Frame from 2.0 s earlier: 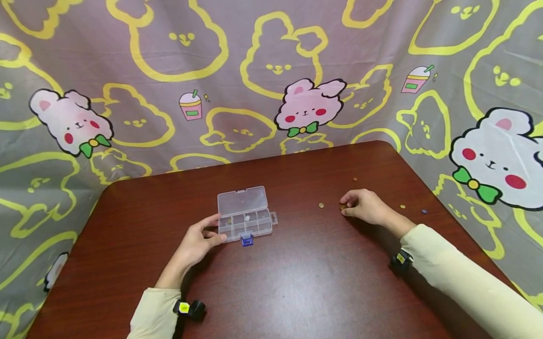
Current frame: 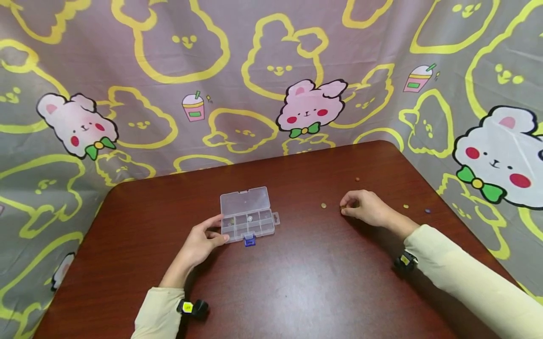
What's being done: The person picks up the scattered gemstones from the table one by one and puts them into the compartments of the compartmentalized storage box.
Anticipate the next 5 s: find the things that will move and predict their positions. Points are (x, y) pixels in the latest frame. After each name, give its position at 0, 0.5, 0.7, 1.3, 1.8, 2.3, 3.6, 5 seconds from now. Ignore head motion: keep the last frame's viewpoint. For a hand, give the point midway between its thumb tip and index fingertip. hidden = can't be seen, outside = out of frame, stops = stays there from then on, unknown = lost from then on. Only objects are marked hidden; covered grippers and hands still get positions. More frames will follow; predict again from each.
orange gemstone: (343, 208) (333, 210) (328, 211) (309, 213) (293, 210) (281, 209) (265, 213) (265, 219)
right hand: (342, 210) (333, 212) (328, 213) (308, 214) (292, 212) (280, 211) (265, 214) (286, 212)

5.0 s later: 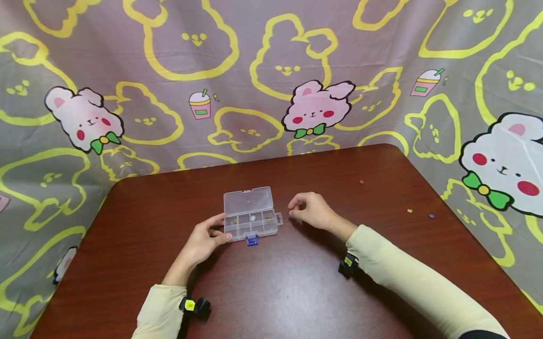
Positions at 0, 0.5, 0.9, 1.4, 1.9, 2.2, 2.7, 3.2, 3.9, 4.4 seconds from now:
right hand: (290, 213) (306, 214) (319, 214) (328, 211) stops

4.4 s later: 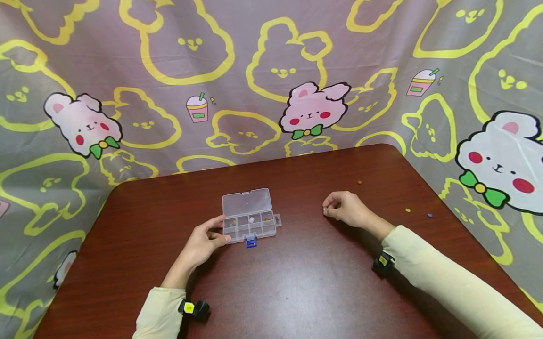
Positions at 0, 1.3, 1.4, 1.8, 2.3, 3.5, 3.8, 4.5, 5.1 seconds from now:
pale yellow-green gemstone: (325, 209) (303, 213) (300, 214) (289, 215) (277, 218) (246, 227) (238, 229) (227, 234) (228, 232)
right hand: (325, 211) (303, 216) (300, 216) (288, 218) (275, 221) (245, 229) (237, 231) (225, 236) (226, 232)

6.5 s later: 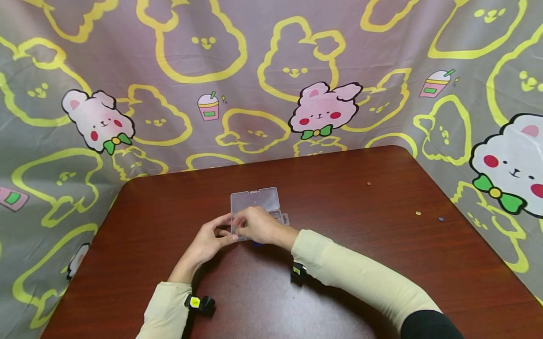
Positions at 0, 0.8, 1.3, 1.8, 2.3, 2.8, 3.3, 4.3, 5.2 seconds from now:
right hand: (234, 231) (269, 221) (324, 220) (371, 221) (417, 214) (434, 215) (438, 216) (439, 220) (431, 219)

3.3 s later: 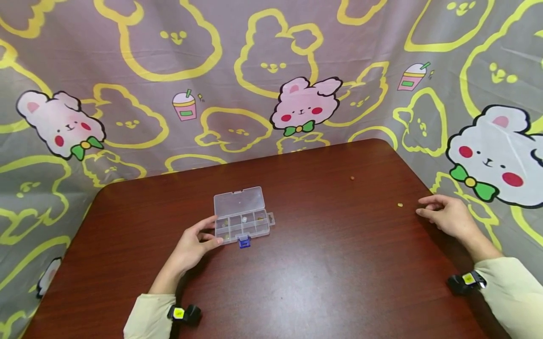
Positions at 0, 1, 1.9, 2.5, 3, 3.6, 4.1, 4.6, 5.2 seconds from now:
blue gemstone: hidden (419, 210) (413, 210) (385, 208) (358, 210) (318, 216) (284, 219) (258, 224) (237, 229)
right hand: (419, 207) (419, 211) (412, 211) (386, 209) (359, 211) (319, 217) (285, 221) (258, 226) (237, 231)

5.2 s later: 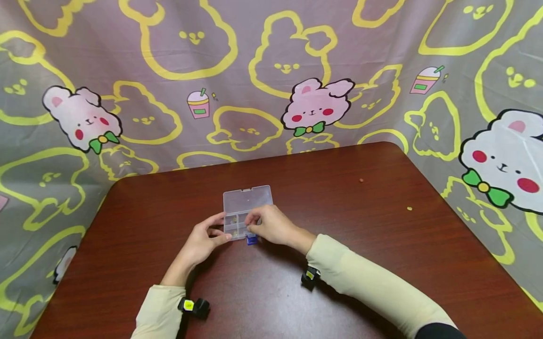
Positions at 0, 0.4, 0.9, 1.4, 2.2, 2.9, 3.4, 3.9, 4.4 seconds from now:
right hand: (246, 228) (242, 228) (241, 228) (241, 228) (261, 224) (301, 221) (342, 213) (379, 206) (408, 205)

